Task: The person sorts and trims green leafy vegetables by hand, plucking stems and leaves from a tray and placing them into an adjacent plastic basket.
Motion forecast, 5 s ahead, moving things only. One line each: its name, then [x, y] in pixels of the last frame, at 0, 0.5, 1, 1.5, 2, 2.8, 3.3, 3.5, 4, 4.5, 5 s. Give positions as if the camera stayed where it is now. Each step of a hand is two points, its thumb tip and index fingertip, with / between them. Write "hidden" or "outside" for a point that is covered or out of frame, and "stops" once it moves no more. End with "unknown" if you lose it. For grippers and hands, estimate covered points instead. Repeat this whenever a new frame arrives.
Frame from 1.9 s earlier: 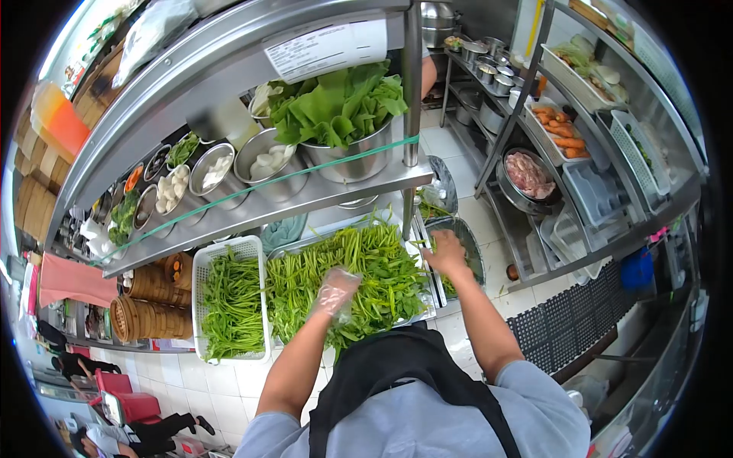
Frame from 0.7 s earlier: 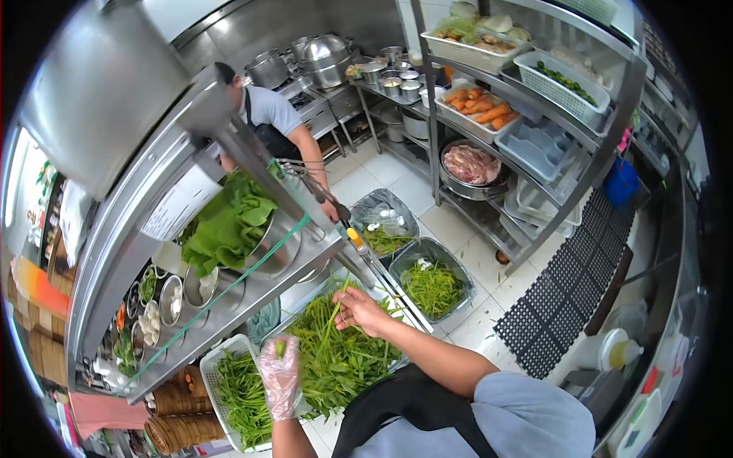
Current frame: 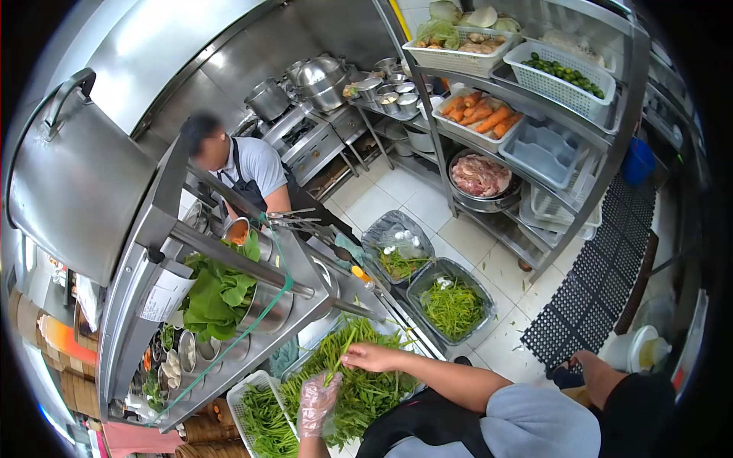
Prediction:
bunch of leafy green stems: [328, 401] [325, 397] [328, 412] [330, 421] [299, 436] [339, 409] [312, 419] [321, 416] [316, 421] [314, 424] [322, 417]
water spinach stalk: [339, 357] [333, 346] [343, 364] [333, 403] hidden hidden hidden hidden hidden hidden hidden
water spinach stalk: hidden hidden hidden hidden hidden [331, 366] [315, 370] [311, 374] [307, 379] [309, 383] [316, 388]
left hand: [339, 375]/[329, 374] [340, 377]/[338, 384] [339, 396]/[340, 401] [342, 411]/[342, 412] [267, 413]/[277, 413] [338, 387]/[328, 385] [308, 399]/[311, 399] [321, 396]/[323, 401] [319, 403]/[318, 407] [313, 408]/[311, 401] [319, 399]/[319, 402]
right hand: [341, 356]/[344, 362] [339, 377]/[321, 369] [349, 358]/[348, 358] [334, 391]/[337, 391] [363, 361]/[368, 358] [322, 365]/[336, 362] [305, 369]/[309, 372] [306, 374]/[308, 376] [303, 380]/[302, 383] [312, 374]/[330, 380] [309, 375]/[330, 381]

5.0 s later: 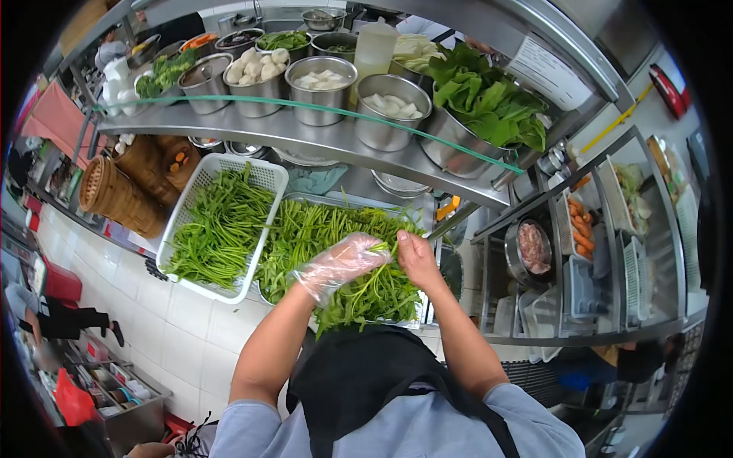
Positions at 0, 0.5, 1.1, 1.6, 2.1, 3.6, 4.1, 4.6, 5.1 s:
bunch of leafy green stems: [357, 278] [343, 266] [359, 282] [337, 274] [340, 264] [348, 279] [362, 276] [351, 264] [329, 254]
water spinach stalk: hidden hidden hidden hidden [395, 258] [385, 245] [389, 250] [381, 244] hidden
left hand: [385, 261]/[371, 262] [343, 209]/[346, 213] [389, 263]/[368, 249] [352, 255]/[337, 246] [357, 248]/[349, 247] [371, 268]/[367, 243] [377, 268]/[375, 245] [364, 253]/[361, 237] [346, 216]/[344, 224]
right hand: [399, 231]/[403, 254] [451, 236]/[445, 247] [396, 240]/[397, 247] [369, 257]/[376, 251] [400, 241]/[396, 240] [400, 243]/[402, 255] [410, 228]/[413, 243] [396, 226]/[399, 241] [410, 223]/[408, 240]

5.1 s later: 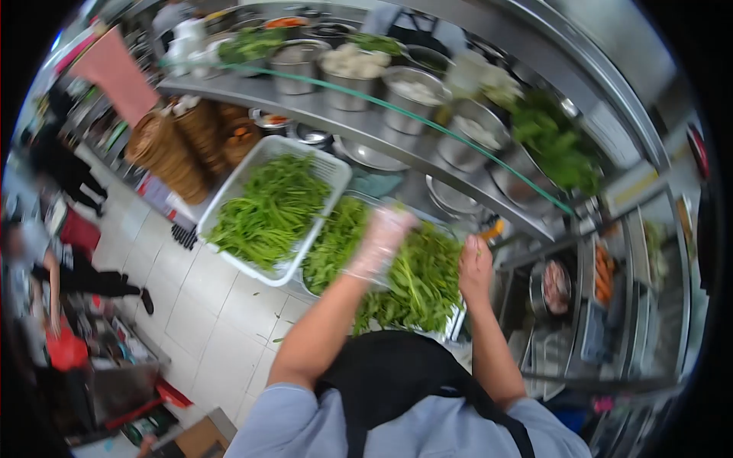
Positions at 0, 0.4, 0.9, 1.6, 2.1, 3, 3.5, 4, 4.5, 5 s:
bunch of leafy green stems: [392, 254] [397, 280] [404, 283] [404, 275] [414, 272] [424, 274] [402, 255] [404, 251] [409, 289] [401, 281]
water spinach stalk: hidden hidden [435, 254] [443, 248] [448, 243] [457, 248] hidden hidden hidden hidden
water spinach stalk: hidden hidden hidden hidden hidden hidden hidden hidden [436, 265] [439, 243]
left hand: [415, 221]/[410, 229] [441, 247]/[426, 240] [435, 273]/[420, 256] [431, 257]/[424, 256] [432, 260]/[426, 251] [452, 269]/[440, 259] [414, 200]/[413, 207] [423, 188]/[414, 194] [436, 270]/[429, 267] [427, 267]/[419, 267]
right hand: [471, 239]/[465, 254] [497, 284]/[504, 287] [437, 246]/[436, 255] [456, 236]/[450, 243] [454, 244]/[450, 249] [477, 235]/[472, 236] [528, 254]/[522, 251] [436, 262]/[441, 266] [439, 250]/[439, 255] [435, 254]/[431, 263]

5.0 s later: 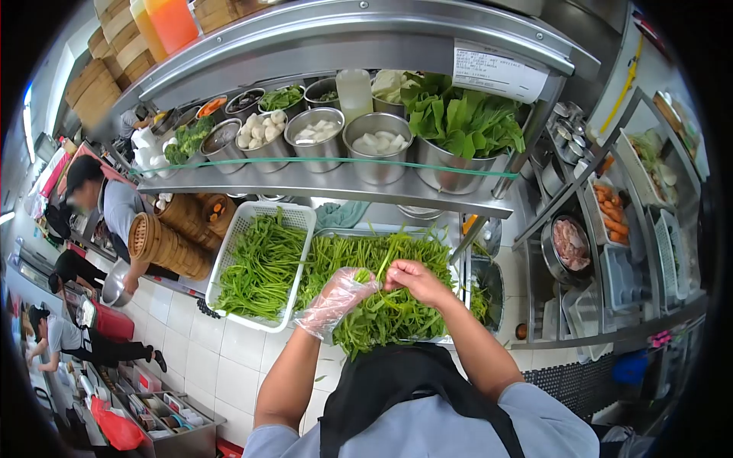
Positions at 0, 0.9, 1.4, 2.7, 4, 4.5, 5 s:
bunch of leafy green stems: [357, 305] [355, 310] [372, 291] [319, 290] [345, 314] [367, 320] [368, 313]
water spinach stalk: [387, 259] [390, 276] [390, 260] hidden hidden hidden hidden
water spinach stalk: hidden hidden hidden hidden hidden [386, 278] [402, 276]
left hand: [377, 285]/[372, 287] [373, 295]/[365, 292] [390, 272]/[380, 260] [329, 275]/[327, 266] [355, 284]/[347, 284] [392, 297]/[371, 288] [388, 288]/[382, 282]
right hand: [389, 270]/[389, 279] [408, 249]/[405, 252] [397, 260]/[397, 261] [334, 276]/[342, 286] [378, 283]/[382, 272] [385, 253]/[388, 261] [408, 247]/[405, 254]

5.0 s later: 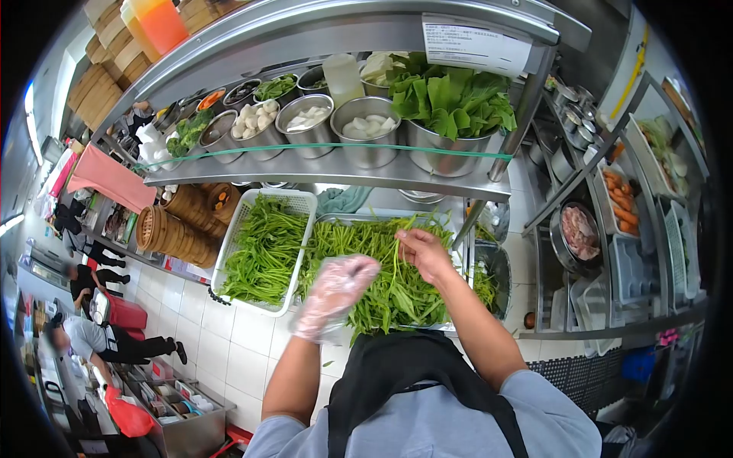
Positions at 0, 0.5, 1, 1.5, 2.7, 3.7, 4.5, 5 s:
bunch of leafy green stems: [357, 298] [365, 305] [334, 287] [355, 288] [366, 301] [359, 297] [363, 296] [372, 303]
left hand: [377, 273]/[373, 267] [382, 283]/[368, 287] [329, 249]/[319, 245] [378, 262]/[376, 270] [386, 275]/[377, 265] [379, 280]/[370, 269] [387, 275]/[375, 264] [395, 291]/[390, 286]
right hand: [402, 232]/[399, 238] [415, 233]/[410, 235] [482, 244]/[485, 238] [373, 249]/[367, 239] [456, 265]/[462, 251] [406, 249]/[407, 239] [465, 259]/[471, 244] [402, 287]/[398, 277]

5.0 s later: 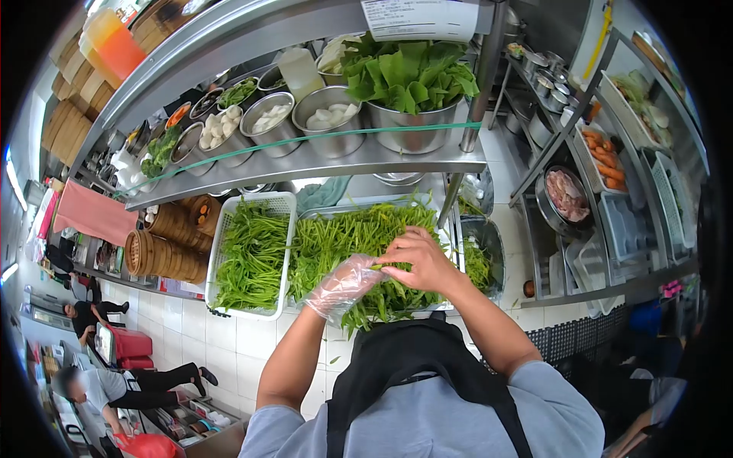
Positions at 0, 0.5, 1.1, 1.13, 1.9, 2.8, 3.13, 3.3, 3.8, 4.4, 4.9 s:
bunch of leafy green stems: [361, 292] [350, 300] [376, 301] [376, 301] [342, 286] [343, 280] [352, 287] [350, 287] [335, 290] [364, 274] [336, 287]
left hand: [383, 277]/[377, 273] [363, 294]/[370, 287] [399, 290]/[395, 284] [398, 291]/[396, 287] [344, 256]/[336, 261] [364, 256]/[357, 257] [377, 264]/[367, 272] [374, 266]/[371, 273] [354, 272]/[343, 266] [360, 274]/[355, 254] [331, 272]/[333, 273]
right hand: [388, 272]/[382, 263] [446, 247]/[441, 238] [389, 253]/[379, 240] [388, 253]/[377, 241] [452, 248]/[454, 227] [390, 214]/[386, 220] [377, 241]/[372, 234] [373, 257]/[369, 254] [406, 225]/[408, 237] [388, 237]/[386, 242] [333, 258]/[342, 267]

